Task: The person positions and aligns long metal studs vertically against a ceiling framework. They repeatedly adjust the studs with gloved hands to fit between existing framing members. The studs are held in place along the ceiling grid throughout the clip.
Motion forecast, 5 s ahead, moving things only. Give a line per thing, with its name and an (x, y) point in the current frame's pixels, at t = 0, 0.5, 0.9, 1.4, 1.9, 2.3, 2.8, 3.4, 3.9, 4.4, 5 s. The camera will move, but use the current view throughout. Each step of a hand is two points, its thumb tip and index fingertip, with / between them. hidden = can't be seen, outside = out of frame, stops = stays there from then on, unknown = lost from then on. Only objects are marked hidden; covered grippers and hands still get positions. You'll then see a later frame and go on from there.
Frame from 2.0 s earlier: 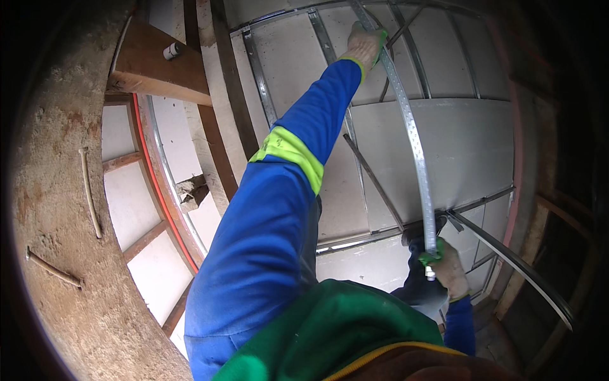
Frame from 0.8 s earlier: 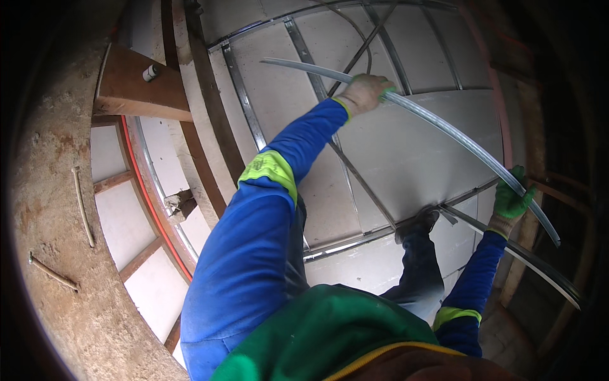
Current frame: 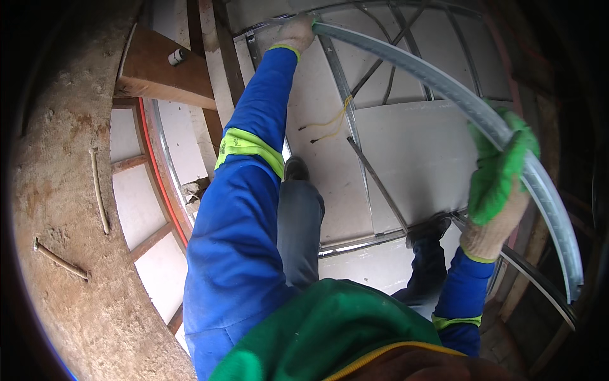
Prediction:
long galvanized metal stud: (433, 76) (351, 128) (334, 134) (334, 145) (314, 124) (316, 119) (312, 103) (307, 69) (297, 65) (307, 72) (313, 44)
left hand: (308, 30)/(313, 24) (325, 74)/(324, 82) (319, 88)/(316, 93) (303, 80)/(303, 84) (302, 81)/(298, 83) (305, 70)/(301, 74) (314, 82)/(312, 84) (306, 45)/(305, 45) (290, 43)/(292, 43) (303, 46)/(303, 47) (308, 24)/(311, 26)
right hand: (525, 146)/(510, 116) (413, 218)/(409, 209) (394, 225)/(386, 215) (411, 271)/(411, 240) (384, 256)/(386, 238) (366, 262)/(371, 243) (350, 229)/(355, 214) (337, 156)/(342, 140) (334, 138)/(341, 125) (342, 164)/(351, 143) (357, 106)/(361, 97)

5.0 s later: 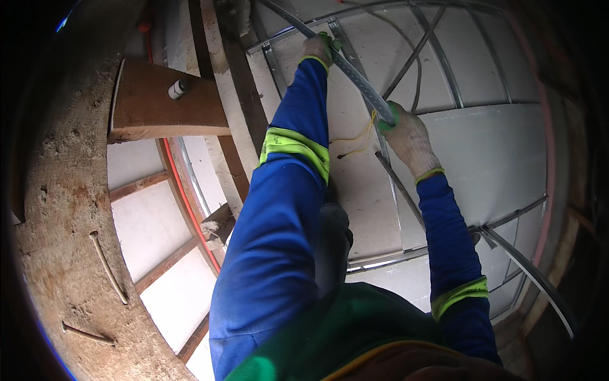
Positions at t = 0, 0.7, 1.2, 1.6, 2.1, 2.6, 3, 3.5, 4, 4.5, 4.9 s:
long galvanized metal stud: (333, 54) (326, 56) (326, 54) (342, 50) (330, 105) (334, 123) (363, 172) (338, 187) (340, 191) (353, 185) (349, 177)
left hand: (326, 32)/(329, 33) (311, 29)/(315, 31) (314, 33)/(319, 35) (332, 32)/(336, 35) (319, 77)/(319, 80) (327, 94)/(323, 98) (314, 92)/(314, 97) (284, 87)/(283, 90) (287, 101)/(288, 103) (298, 82)/(300, 82) (308, 91)/(307, 90)
right hand: (385, 124)/(389, 113) (375, 123)/(381, 103) (376, 120)/(380, 104) (384, 139)/(384, 126) (377, 209)/(385, 200) (384, 225)/(392, 206) (435, 325)/(432, 320) (401, 333)/(404, 320) (401, 334)/(405, 320) (396, 325)/(401, 311) (395, 318)/(401, 303)

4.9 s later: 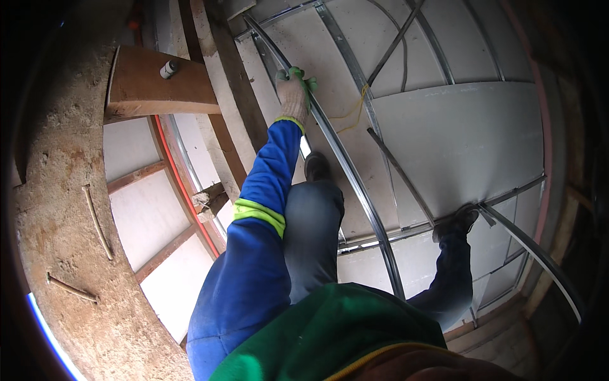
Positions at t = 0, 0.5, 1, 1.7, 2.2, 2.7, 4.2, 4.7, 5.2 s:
long galvanized metal stud: (338, 148) (329, 149) (356, 144) (341, 159) (335, 156) (350, 155) (337, 134) (352, 137) (340, 139)
left hand: (295, 69)/(294, 70) (275, 61)/(276, 62) (278, 47)/(280, 47) (280, 71)/(282, 69) (286, 76)/(283, 73) (301, 74)/(289, 76) (302, 72)/(298, 66) (302, 67)/(299, 64) (298, 70)/(295, 69)
right hand: (393, 293)/(399, 278) (394, 300)/(399, 284) (419, 294)/(429, 279) (398, 306)/(405, 290) (389, 290)/(392, 279) (412, 309)/(410, 303) (388, 286)/(395, 284) (406, 290)/(409, 296) (407, 287)/(412, 288)

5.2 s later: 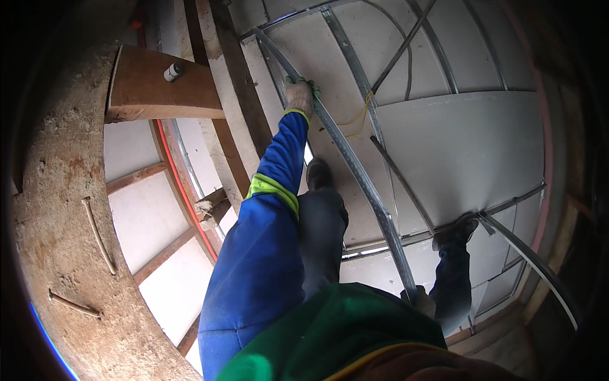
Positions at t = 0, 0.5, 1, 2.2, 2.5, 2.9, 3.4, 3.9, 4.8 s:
long galvanized metal stud: (344, 148) (349, 140) (366, 129) (354, 137) (353, 143) (349, 140) (416, 106) (433, 107) (351, 149)
left hand: (303, 76)/(300, 75) (294, 76)/(293, 73) (285, 115)/(269, 94) (276, 123)/(270, 104) (277, 121)/(271, 104) (279, 121)/(272, 104) (279, 122)/(272, 106) (279, 122)/(271, 106) (343, 97)/(340, 100)
right hand: (406, 296)/(411, 297) (431, 283)/(437, 283) (403, 282)/(417, 263) (397, 255)/(409, 238) (398, 257)/(408, 244) (396, 259)/(399, 247) (422, 242)/(436, 216) (428, 223)/(435, 205) (388, 290)/(392, 253)

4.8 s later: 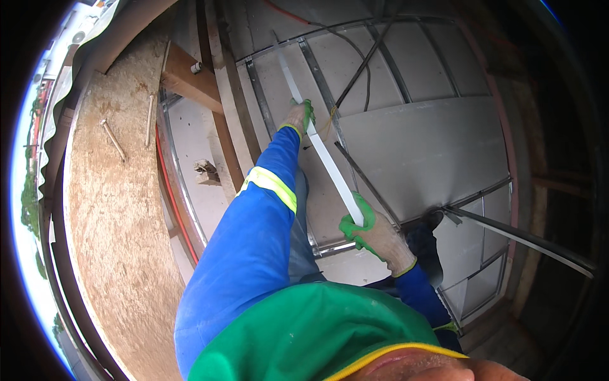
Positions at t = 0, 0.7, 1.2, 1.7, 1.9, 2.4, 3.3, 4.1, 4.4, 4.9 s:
long galvanized metal stud: (312, 131) (326, 130) (328, 129) (304, 120) (301, 100) (289, 113) (307, 145) (317, 151) (314, 151) (331, 136)
left hand: (309, 102)/(307, 105) (318, 88)/(316, 91) (323, 94)/(317, 97) (277, 95)/(276, 87) (278, 84)/(283, 81) (278, 89)/(271, 87) (276, 117)/(266, 104) (290, 130)/(282, 108) (306, 132)/(290, 127) (327, 97)/(325, 102)
right hand: (346, 230)/(347, 202) (346, 216)/(348, 191) (358, 222)/(358, 194) (365, 173)/(356, 164) (365, 139)/(353, 134) (326, 157)/(321, 149) (385, 244)/(365, 236) (380, 255)/(387, 231) (377, 258)/(384, 234) (361, 264)/(373, 237)

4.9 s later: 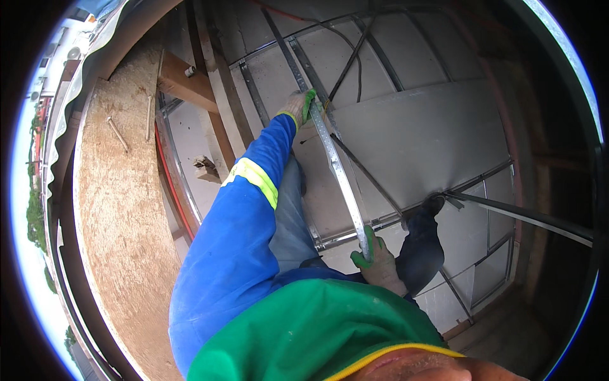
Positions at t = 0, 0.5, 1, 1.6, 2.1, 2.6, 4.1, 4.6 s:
long galvanized metal stud: (322, 129) (360, 97) (334, 97) (327, 96) (346, 122) (463, 107) (372, 85) (349, 51)
left hand: (317, 92)/(315, 97) (347, 37)/(351, 42) (289, 42)/(294, 44) (283, 53)/(288, 53) (348, 75)/(337, 70) (402, 172)/(401, 152) (306, 103)/(295, 86) (247, 131)/(233, 110)
right hand: (358, 251)/(369, 223) (394, 232)/(399, 208) (414, 201)/(423, 186) (433, 197)/(422, 194) (365, 248)/(360, 237) (460, 184)/(480, 165) (374, 154)/(380, 138) (334, 82)/(335, 84)

